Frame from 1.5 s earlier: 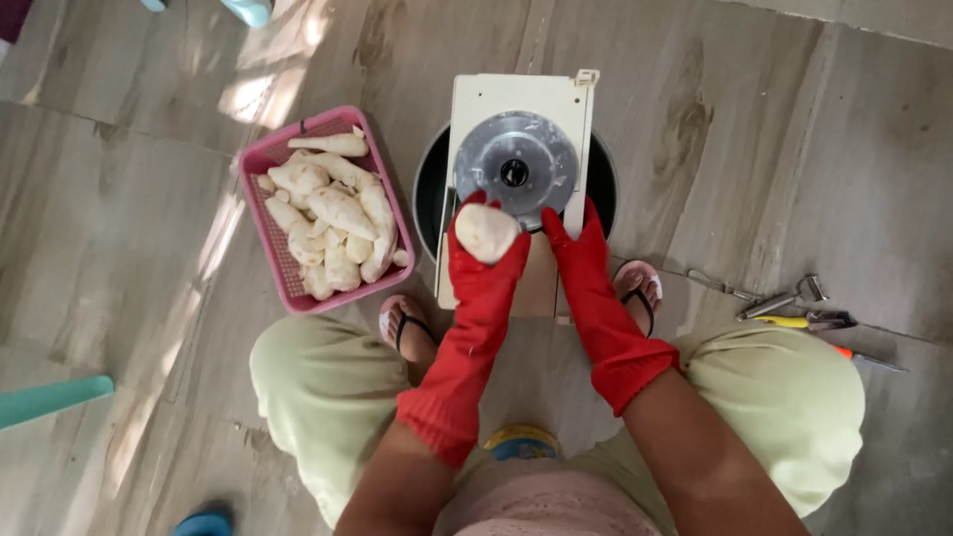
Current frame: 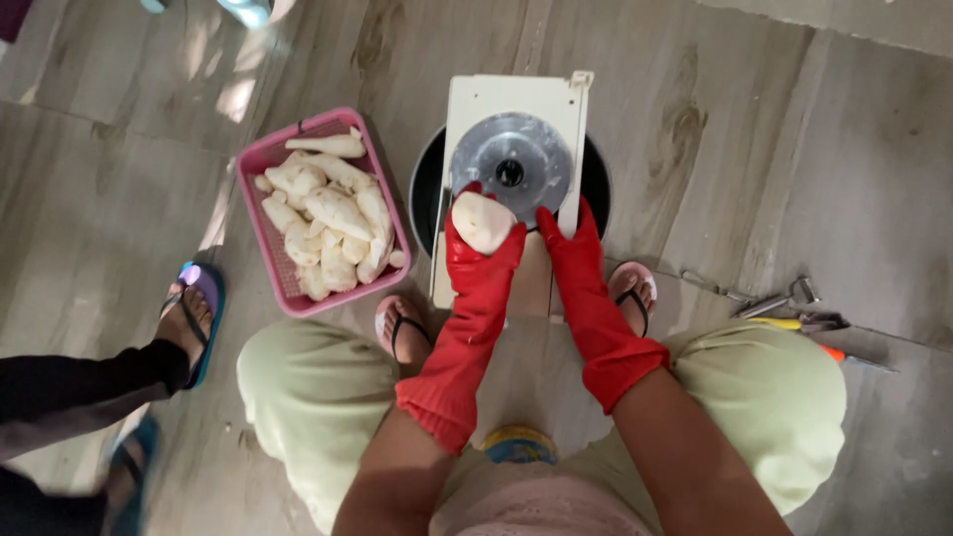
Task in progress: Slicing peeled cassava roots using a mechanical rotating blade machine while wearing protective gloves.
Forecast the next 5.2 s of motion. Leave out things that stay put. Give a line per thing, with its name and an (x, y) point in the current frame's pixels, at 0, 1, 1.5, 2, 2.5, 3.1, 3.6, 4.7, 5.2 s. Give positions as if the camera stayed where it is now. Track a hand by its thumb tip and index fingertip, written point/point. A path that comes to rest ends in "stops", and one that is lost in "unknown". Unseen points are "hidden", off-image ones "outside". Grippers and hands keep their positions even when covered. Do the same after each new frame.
peeled cassava root: (482, 222) (484, 159) (481, 196) (479, 237) (487, 171) (490, 144) (482, 196) (483, 220) (485, 148)
left hand: (532, 230)/(462, 188) (523, 156)/(474, 130) (532, 204)/(451, 172) (527, 246)/(461, 202) (525, 215)/(495, 156) (534, 158)/(469, 121) (535, 197)/(454, 167) (531, 233)/(486, 210) (538, 166)/(492, 137)

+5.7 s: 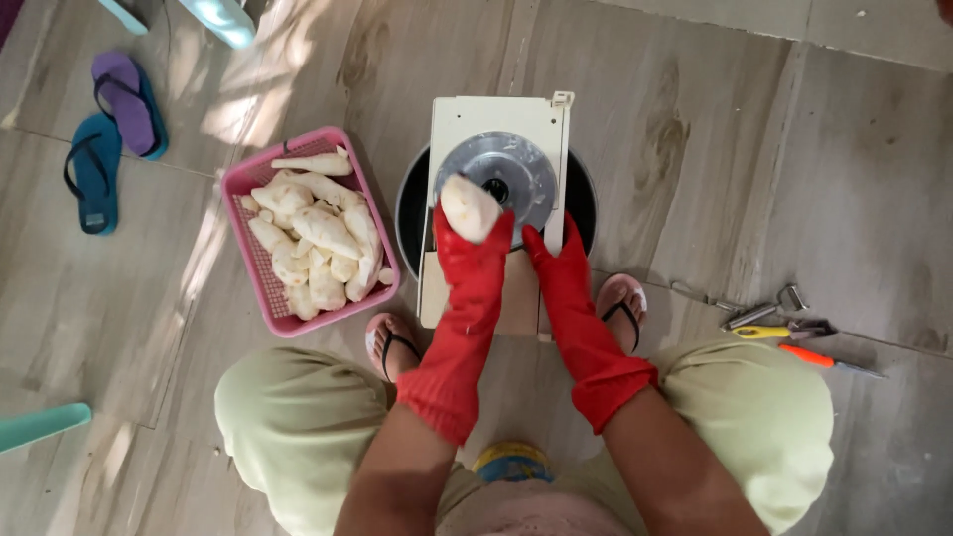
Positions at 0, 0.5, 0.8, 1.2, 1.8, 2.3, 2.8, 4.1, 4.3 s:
peeled cassava root: (469, 208) (466, 247) (466, 199) (464, 244) (475, 214) (473, 160) (469, 217) (495, 237) (501, 276)
left hand: (522, 213)/(442, 189) (508, 259)/(443, 227) (510, 210)/(445, 173) (507, 263)/(430, 218) (512, 231)/(478, 196) (514, 175)/(467, 144) (511, 227)/(441, 197) (520, 239)/(490, 196) (515, 287)/(506, 232)

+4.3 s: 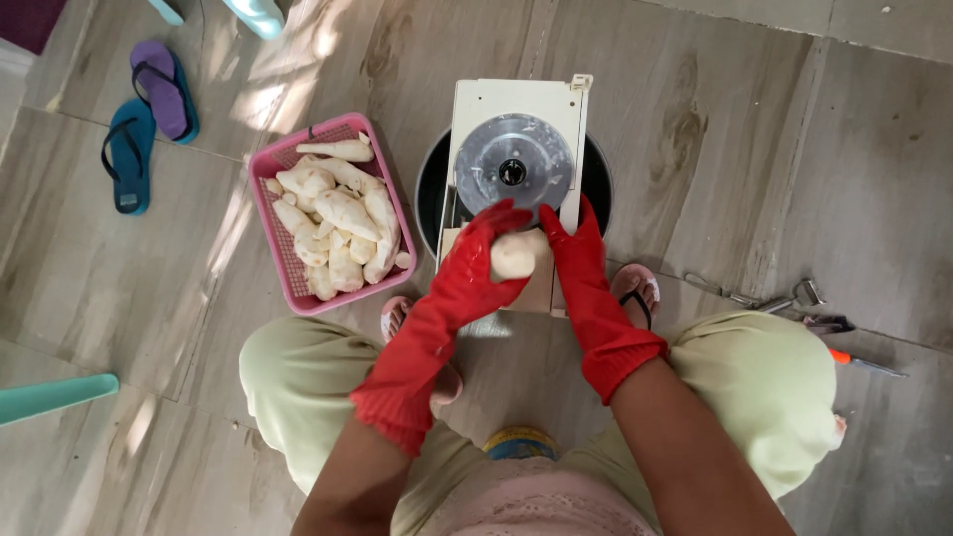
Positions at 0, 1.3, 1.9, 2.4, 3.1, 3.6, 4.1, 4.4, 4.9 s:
peeled cassava root: (515, 255) (506, 250) (518, 233) (521, 180) (514, 182) (521, 195) (508, 255) (518, 186) (521, 202)
left hand: (530, 266)/(522, 210) (533, 248)/(514, 209) (542, 247)/(522, 192) (546, 188)/(527, 143) (542, 189)/(519, 148) (546, 198)/(527, 157) (534, 258)/(515, 216) (545, 201)/(524, 151) (545, 190)/(521, 160)

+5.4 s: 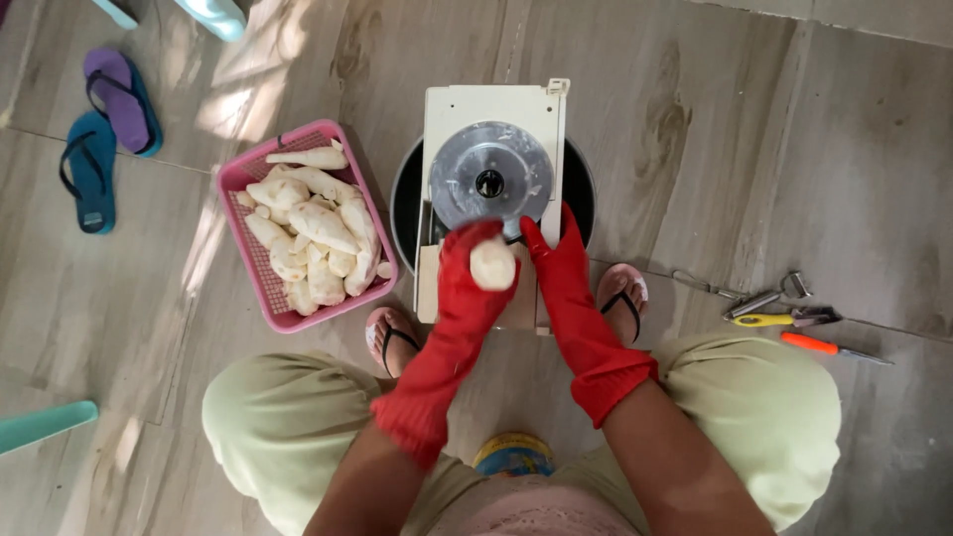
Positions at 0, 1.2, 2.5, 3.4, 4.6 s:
peeled cassava root: (493, 265) (486, 278) (483, 275) (495, 208) (490, 243)
left hand: (521, 260)/(496, 223) (514, 277)/(486, 237) (516, 272)/(485, 235) (529, 211)/(496, 168) (519, 242)/(490, 203)

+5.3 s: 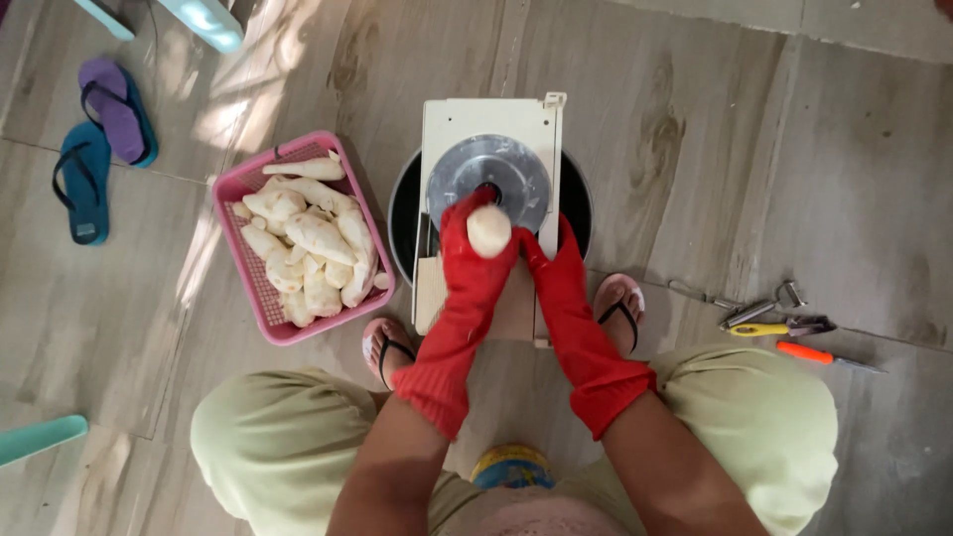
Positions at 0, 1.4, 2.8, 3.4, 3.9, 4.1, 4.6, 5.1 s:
peeled cassava root: (488, 229) (503, 221) (480, 283) (480, 263) (483, 195) (476, 260) (483, 208) (477, 197)
left hand: (528, 235)/(492, 192) (532, 225)/(500, 183) (512, 295)/(464, 223) (513, 263)/(469, 223) (518, 206)/(485, 163) (519, 274)/(472, 223) (525, 222)/(470, 168) (526, 222)/(487, 169)

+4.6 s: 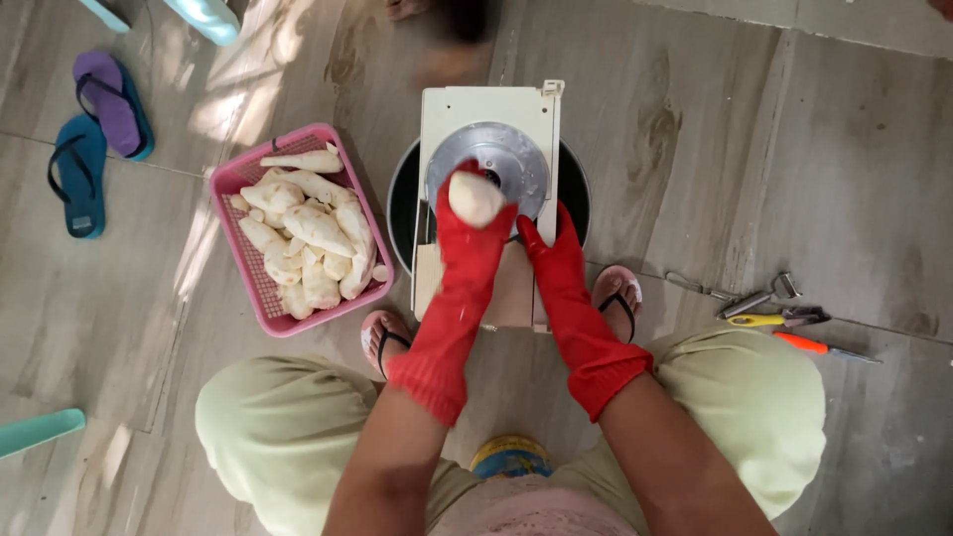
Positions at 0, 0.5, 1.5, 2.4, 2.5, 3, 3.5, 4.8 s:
peeled cassava root: (475, 198) (469, 188) (465, 241) (469, 262) (467, 259) (481, 207) (467, 239) (469, 178)
left hand: (518, 211)/(461, 159) (519, 212)/(479, 159) (506, 241)/(455, 200) (502, 262)/(463, 224) (501, 257)/(464, 219) (525, 210)/(468, 176) (512, 243)/(475, 202) (505, 177)/(487, 156)

